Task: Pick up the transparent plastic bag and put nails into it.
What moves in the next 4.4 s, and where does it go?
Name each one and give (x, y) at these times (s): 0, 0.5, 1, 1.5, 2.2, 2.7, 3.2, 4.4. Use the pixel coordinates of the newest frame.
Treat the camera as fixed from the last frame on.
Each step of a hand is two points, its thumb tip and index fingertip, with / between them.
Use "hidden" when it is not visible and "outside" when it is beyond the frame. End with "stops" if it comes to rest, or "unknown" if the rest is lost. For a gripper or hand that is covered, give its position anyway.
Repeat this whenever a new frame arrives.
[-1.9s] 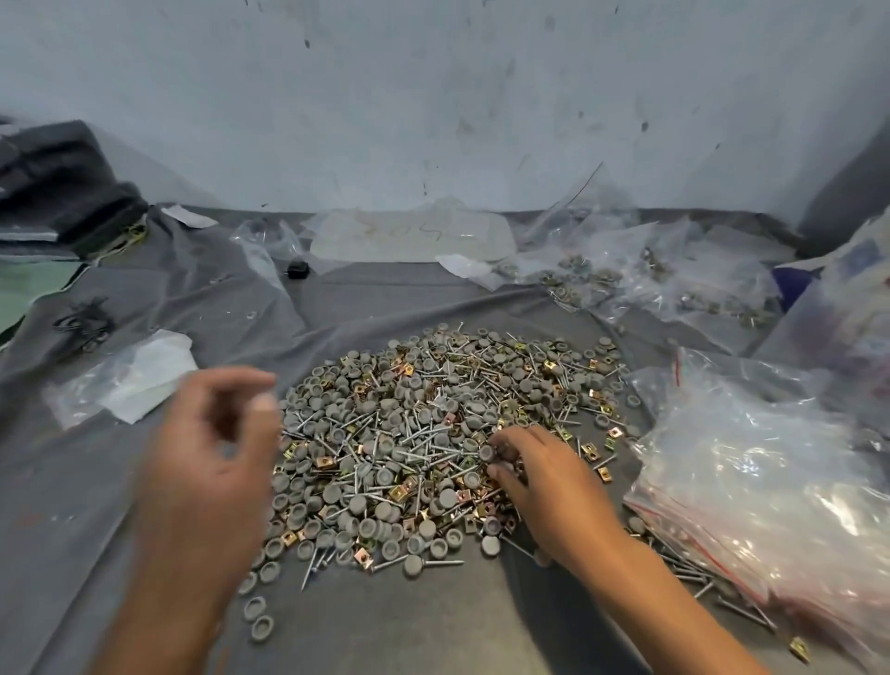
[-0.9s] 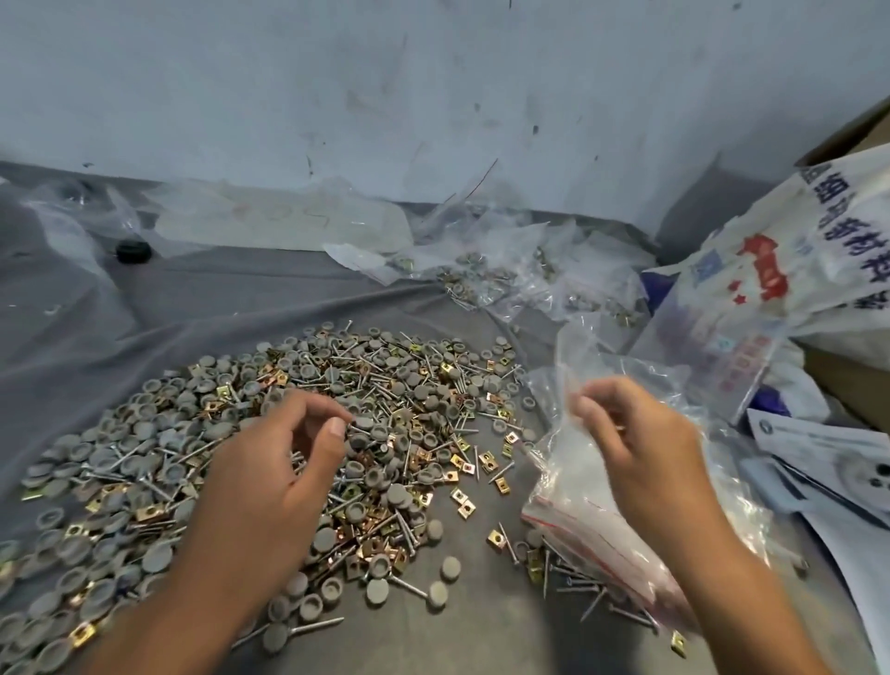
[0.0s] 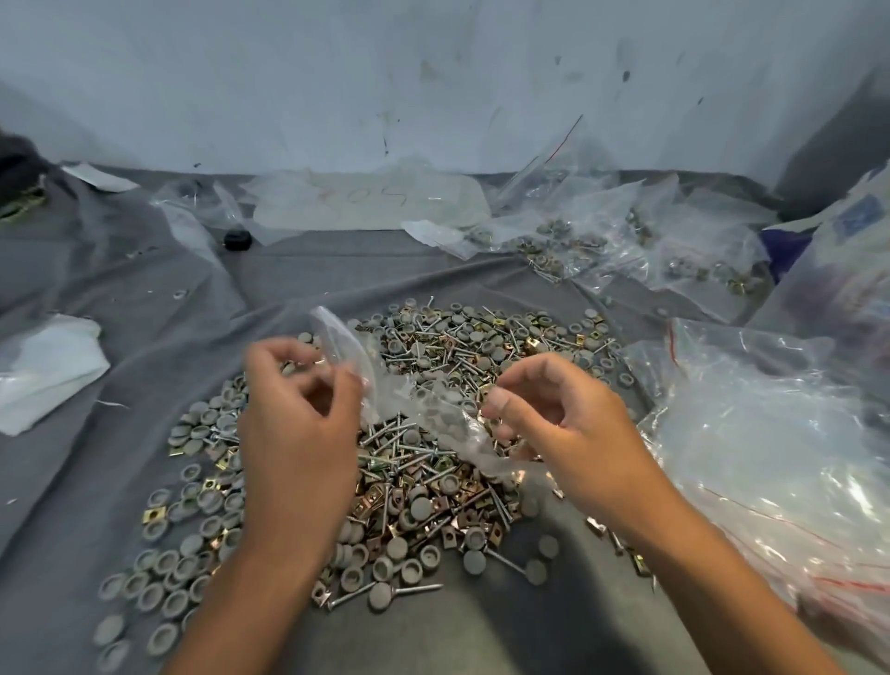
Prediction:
small clear zip bag: (348, 362) (309, 329) (318, 354) (361, 378) (393, 405) (394, 406) (360, 385) (383, 400)
small clear zip bag: (459, 425) (490, 522) (696, 371) hidden hidden hidden hidden hidden
left hand: (348, 361)/(328, 355) (302, 345)/(331, 321) (324, 394)/(314, 360) (368, 403)/(366, 380) (438, 422)/(413, 380) (437, 427)/(419, 392) (386, 394)/(372, 362) (409, 432)/(404, 389)
right hand: (486, 394)/(497, 384) (495, 510)/(483, 466) (654, 346)/(676, 304) (458, 418)/(451, 406) (423, 422)/(419, 406) (414, 427)/(413, 397) (434, 448)/(436, 428) (444, 501)/(447, 481)

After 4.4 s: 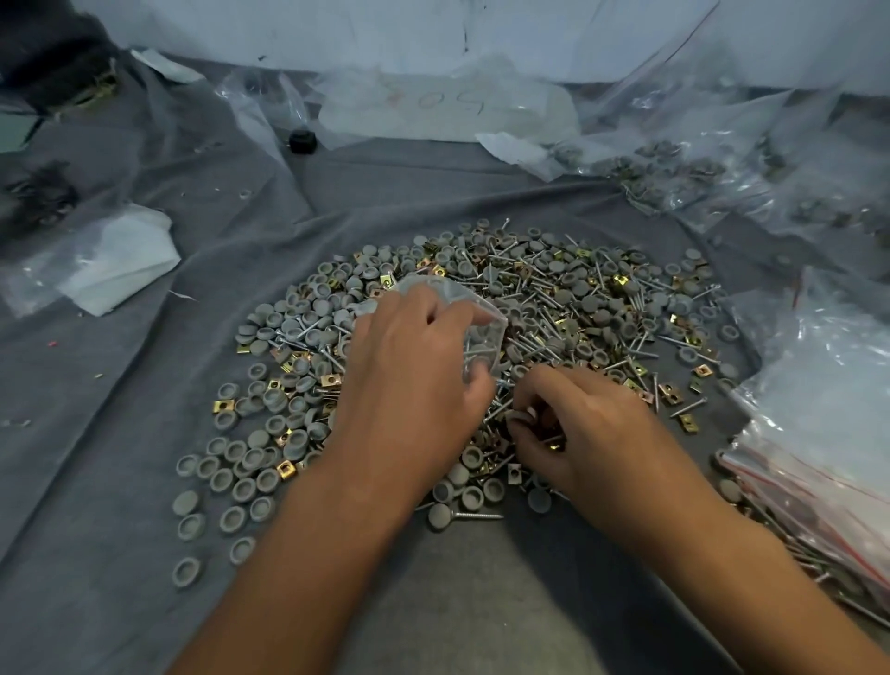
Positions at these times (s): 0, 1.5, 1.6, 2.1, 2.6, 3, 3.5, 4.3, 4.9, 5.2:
small clear zip bag: (459, 317) (429, 295) (442, 309) (438, 310) (445, 325) (464, 333) stops
steel nails: hidden hidden hidden (483, 404) (495, 345) (487, 347) hidden hidden hidden hidden
left hand: (484, 356)/(483, 308) (423, 300)/(425, 272) (439, 322)/(452, 288) (448, 324)/(462, 277) (476, 349)/(484, 293) (504, 357)/(500, 298) (493, 349)/(490, 290) (495, 351)/(490, 292) (501, 356)/(496, 298) (494, 353)/(489, 293)
right hand: (513, 432)/(519, 412) (512, 407)/(499, 367) (506, 408)/(497, 373) (506, 407)/(502, 395) (527, 347)/(522, 333) (504, 349)/(512, 328) (506, 436)/(499, 413) (510, 427)/(505, 423) (495, 360)/(491, 321) (487, 434)/(512, 412)

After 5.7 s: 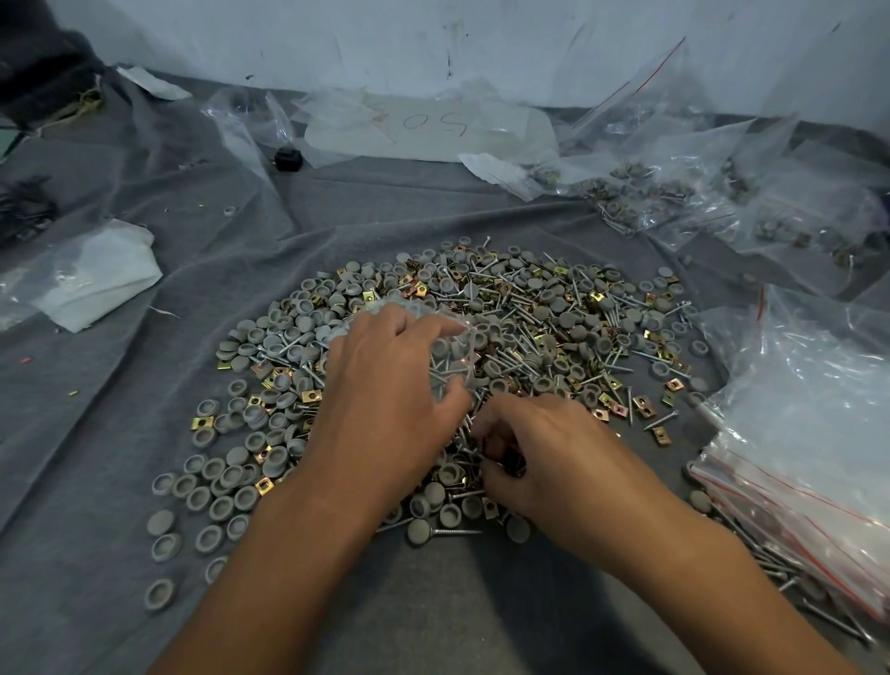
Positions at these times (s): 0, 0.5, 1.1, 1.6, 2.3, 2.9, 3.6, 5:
small clear zip bag: (442, 345) (446, 353) (447, 357) (342, 269) (451, 352) (455, 360) (452, 355) (462, 348)
brass square clips: hidden hidden hidden hidden (508, 409) (498, 352) (495, 350) hidden
left hand: (472, 370)/(466, 312) (477, 376)/(472, 319) (482, 373)/(474, 316) (357, 270)/(351, 223) (463, 365)/(479, 316) (498, 372)/(498, 328) (491, 362)/(494, 320) (464, 350)/(489, 306)
right hand: (480, 462)/(470, 430) (481, 358)/(484, 353) (473, 361)/(482, 341) (489, 446)/(477, 425) (506, 405)/(498, 398) (486, 357)/(498, 354) (489, 354)/(502, 347) (492, 460)/(477, 415)

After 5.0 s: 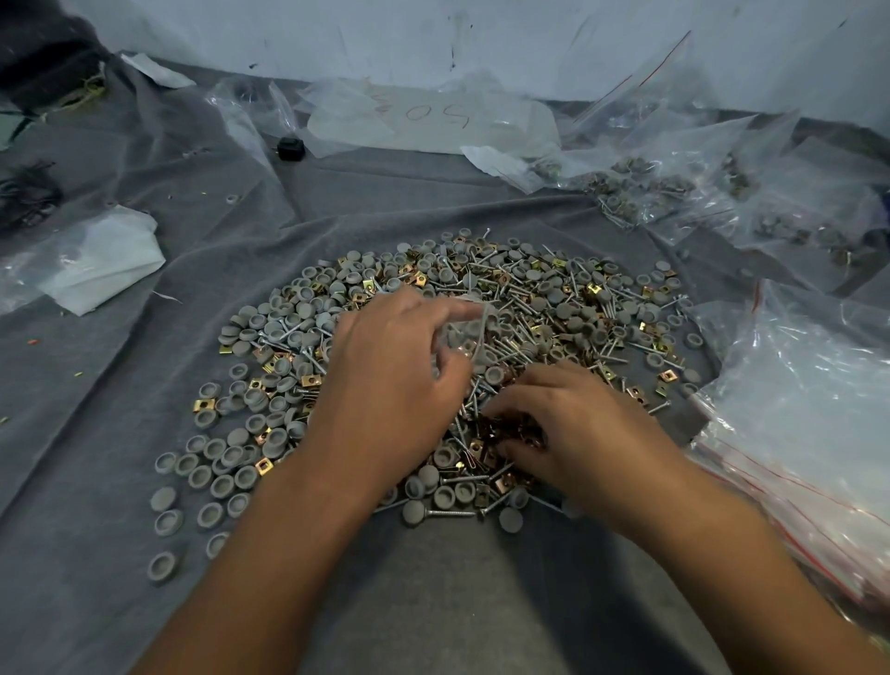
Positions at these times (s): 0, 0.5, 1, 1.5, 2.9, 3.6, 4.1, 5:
small clear zip bag: (459, 334) (462, 338) (450, 338) (450, 343) (453, 340) (444, 338) (435, 327) (471, 295)
left hand: (461, 335)/(486, 293) (465, 351)/(491, 298) (493, 360)/(495, 301) (490, 363)/(497, 308) (479, 356)/(486, 293) (483, 356)/(485, 295) (479, 335)/(480, 303) (456, 287)/(448, 259)
right hand: (487, 445)/(473, 402) (488, 393)/(490, 388) (463, 364)/(488, 349) (506, 328)/(522, 298) (479, 423)/(465, 414) (470, 353)/(473, 334) (484, 319)/(478, 304) (561, 289)/(541, 297)

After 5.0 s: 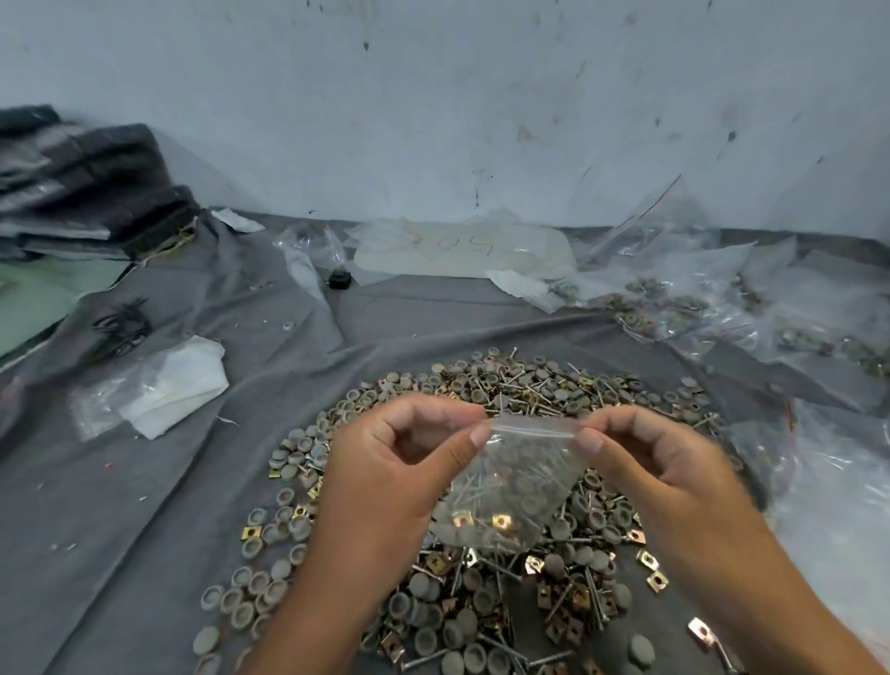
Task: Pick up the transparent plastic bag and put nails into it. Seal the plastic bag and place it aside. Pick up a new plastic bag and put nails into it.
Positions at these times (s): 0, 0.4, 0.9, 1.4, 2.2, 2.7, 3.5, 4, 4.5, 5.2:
small clear zip bag: (512, 480) (512, 477) (516, 491) (520, 499) (660, 290) (687, 299) stops
small clear zip bag: hidden hidden hidden hidden hidden hidden (714, 439) (517, 449) (516, 466) (491, 436)
left hand: (493, 440)/(484, 410) (500, 436)/(478, 405) (538, 455)/(504, 413) (528, 462)/(494, 413) (445, 405)/(467, 375) (444, 401)/(469, 383) (560, 460)/(555, 447) (531, 462)/(520, 444) (503, 443)/(494, 421) (467, 456)/(472, 407)
right hand: (587, 439)/(570, 441) (579, 446)/(568, 440) (560, 452)/(553, 456) (560, 459)/(588, 423) (716, 251)/(729, 241) (835, 577)/(837, 525) (727, 454)/(711, 453) (546, 442)/(550, 440) (543, 463)/(561, 480) outside/(432, 628)

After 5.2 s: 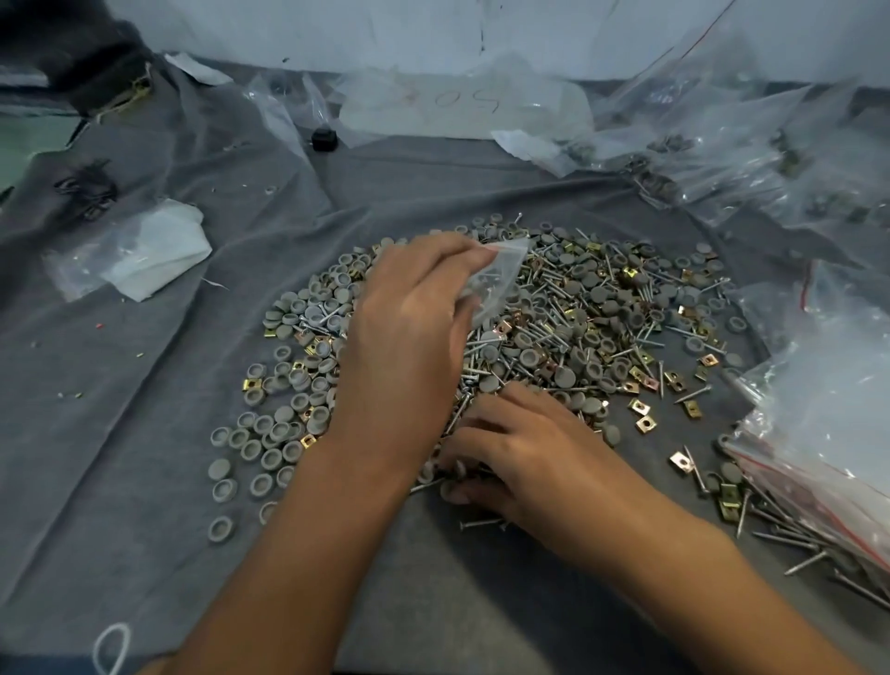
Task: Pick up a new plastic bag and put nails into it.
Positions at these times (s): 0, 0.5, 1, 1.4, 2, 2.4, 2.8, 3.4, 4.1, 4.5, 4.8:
small clear zip bag: (494, 278) (501, 279) (511, 321) (474, 283) (456, 273) (454, 273) (457, 271) (465, 273) (478, 270) (454, 254) (460, 270)
grey plastic caps: (453, 480) (526, 337) (523, 326) hidden hidden hidden hidden hidden hidden hidden hidden
left hand: (467, 299)/(474, 247) (489, 332)/(492, 265) (529, 352)/(532, 279) (477, 316)/(467, 242) (487, 324)/(483, 257) (488, 318)/(482, 251) (492, 317)/(486, 255) (498, 324)/(490, 256) (522, 323)/(510, 256) (473, 330)/(469, 257) (480, 329)/(478, 265)
right hand: (444, 497)/(432, 458) (521, 357)/(523, 328) (530, 328)/(541, 305) (541, 370)/(534, 348) (531, 355)/(514, 324) (544, 322)/(529, 322) (547, 320)/(537, 311) (561, 311)/(560, 302) (507, 316)/(534, 309) (530, 344)/(514, 309) (532, 344)/(529, 322)

